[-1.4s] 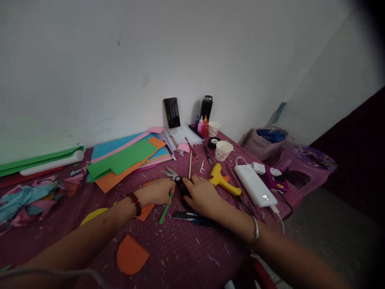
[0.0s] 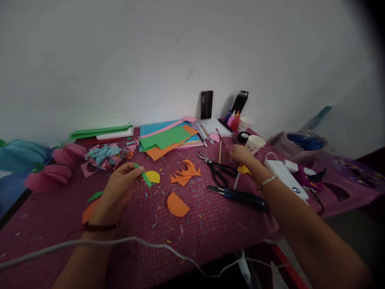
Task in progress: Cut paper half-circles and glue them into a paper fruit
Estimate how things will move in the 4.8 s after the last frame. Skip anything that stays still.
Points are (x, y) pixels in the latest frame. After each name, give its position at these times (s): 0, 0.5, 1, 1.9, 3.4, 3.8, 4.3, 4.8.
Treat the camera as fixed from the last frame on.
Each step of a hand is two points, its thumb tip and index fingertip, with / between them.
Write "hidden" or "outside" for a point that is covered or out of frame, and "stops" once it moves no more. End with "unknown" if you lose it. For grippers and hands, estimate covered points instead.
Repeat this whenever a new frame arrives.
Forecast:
narrow green paper strip: (144, 176) (97, 171) (144, 177) (165, 186) (163, 195) (164, 194) (169, 195) (167, 196)
small thin white stick: hidden hidden hidden (171, 184) hidden (177, 189) stops
left hand: (146, 168)/(139, 169) (100, 160)/(102, 158) (157, 178)/(152, 185) (173, 186)/(170, 189) (172, 190)/(170, 194) (172, 189)/(169, 195) (176, 190)/(171, 196) (172, 190)/(169, 196)
right hand: (229, 155)/(230, 152) (225, 156)/(226, 153) (221, 148)/(221, 151) (172, 185)/(169, 184) (176, 192)/(160, 187) (175, 190)/(170, 188) (179, 191)/(176, 195) (174, 193)/(174, 199)

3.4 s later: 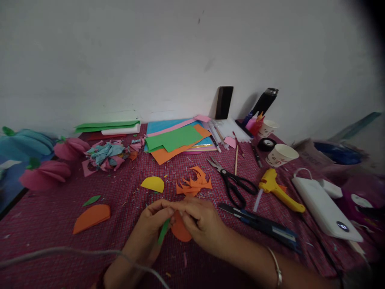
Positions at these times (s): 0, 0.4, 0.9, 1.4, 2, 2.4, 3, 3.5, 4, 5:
narrow green paper strip: (164, 228) (165, 226) (170, 228) (169, 229) (172, 230) (174, 229) (173, 214) (179, 221) (175, 226) (177, 226)
left hand: (178, 211)/(174, 215) (177, 210)/(173, 217) (182, 212)/(176, 218) (177, 210)/(173, 217) (184, 208)/(178, 217) (182, 209)/(179, 212) (178, 204)/(178, 209) (186, 209)/(182, 206) (185, 209)/(180, 213) (184, 209)/(180, 218)
right hand: (183, 212)/(163, 205) (181, 210)/(174, 207) (186, 211)/(181, 216) (180, 215)/(179, 221) (189, 212)/(185, 218) (183, 212)/(181, 218) (185, 204)/(183, 210) (187, 207)/(189, 207) (187, 210)/(184, 214) (188, 213)/(185, 214)

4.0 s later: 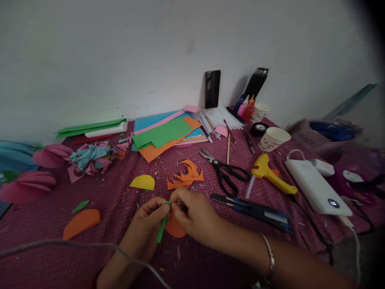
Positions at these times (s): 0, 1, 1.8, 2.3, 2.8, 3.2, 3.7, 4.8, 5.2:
narrow green paper strip: (163, 223) (164, 224) (164, 226) (166, 214) (167, 219) (168, 221) (163, 230) (171, 233) (172, 217)
small thin white stick: (171, 203) (178, 205) (174, 204) (172, 204) (173, 204) (172, 207) (171, 211) hidden hidden
left hand: (172, 206)/(168, 209) (171, 206)/(168, 215) (174, 205)/(170, 215) (168, 204)/(169, 212) (168, 203)/(167, 213) (168, 203)/(165, 212) (170, 209)/(165, 219) (175, 215)/(169, 222) (169, 214)/(171, 223)
right hand: (175, 206)/(172, 210) (176, 209)/(173, 211) (173, 213)/(173, 216) (175, 206)/(175, 208) (179, 207)/(171, 210) (180, 206)/(165, 206) (175, 211)/(170, 217) (183, 214)/(182, 225) (176, 213)/(180, 217)

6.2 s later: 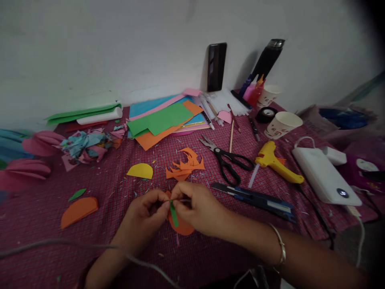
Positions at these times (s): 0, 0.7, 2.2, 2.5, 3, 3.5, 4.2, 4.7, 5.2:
narrow green paper strip: (174, 213) (171, 218) (167, 222) (169, 221) (168, 218) (170, 218) (169, 223) (171, 220) (169, 212)
small thin white stick: (180, 201) (178, 201) (177, 208) (176, 207) (173, 206) (176, 204) (177, 210) (179, 207) (181, 204)
left hand: (170, 203)/(169, 212) (170, 210)/(166, 218) (173, 218)/(169, 219) (171, 212)/(168, 215) (169, 208)/(163, 218) (171, 206)/(170, 216) (174, 214)/(168, 221) (171, 211)/(169, 218) (173, 207)/(169, 215)
right hand: (176, 204)/(174, 207) (180, 205)/(174, 211) (178, 207)/(176, 215) (171, 212)/(170, 216) (176, 207)/(173, 212) (179, 207)/(178, 213) (178, 212)/(176, 215) (178, 207)/(177, 215) (177, 206)/(176, 211)

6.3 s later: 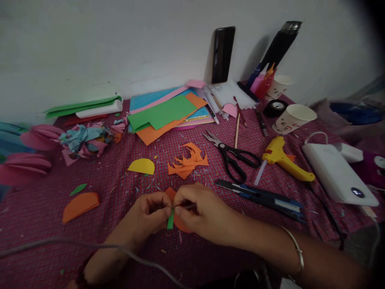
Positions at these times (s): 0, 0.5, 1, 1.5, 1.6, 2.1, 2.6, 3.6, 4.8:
narrow green paper strip: (171, 218) (172, 213) (175, 206) (171, 210) (173, 205) (175, 206) (173, 200) (173, 197) (171, 194)
small thin white stick: (182, 207) (181, 205) (180, 202) (182, 202) (182, 202) (183, 201) (182, 198) (179, 192) (177, 193)
left hand: (176, 211)/(168, 216) (175, 203)/(172, 213) (178, 204)/(174, 212) (177, 203)/(173, 209) (177, 199)/(174, 209) (174, 204)/(174, 216) (170, 203)/(174, 212) (171, 193)/(172, 206) (164, 196)/(171, 192)
right hand: (179, 209)/(179, 215) (178, 205)/(180, 213) (181, 200)/(181, 209) (174, 209)/(175, 213) (176, 204)/(177, 209) (183, 202)/(181, 207) (181, 201)/(178, 206) (179, 195)/(176, 198) (177, 195)/(178, 199)

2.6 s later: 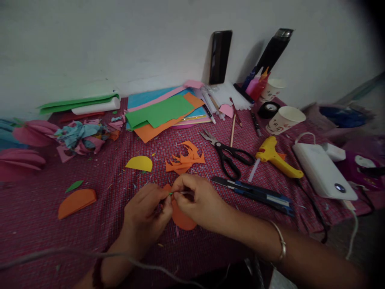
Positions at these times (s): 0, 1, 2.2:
left hand: (168, 198)/(171, 206) (169, 188)/(170, 200) (162, 190)/(169, 187)

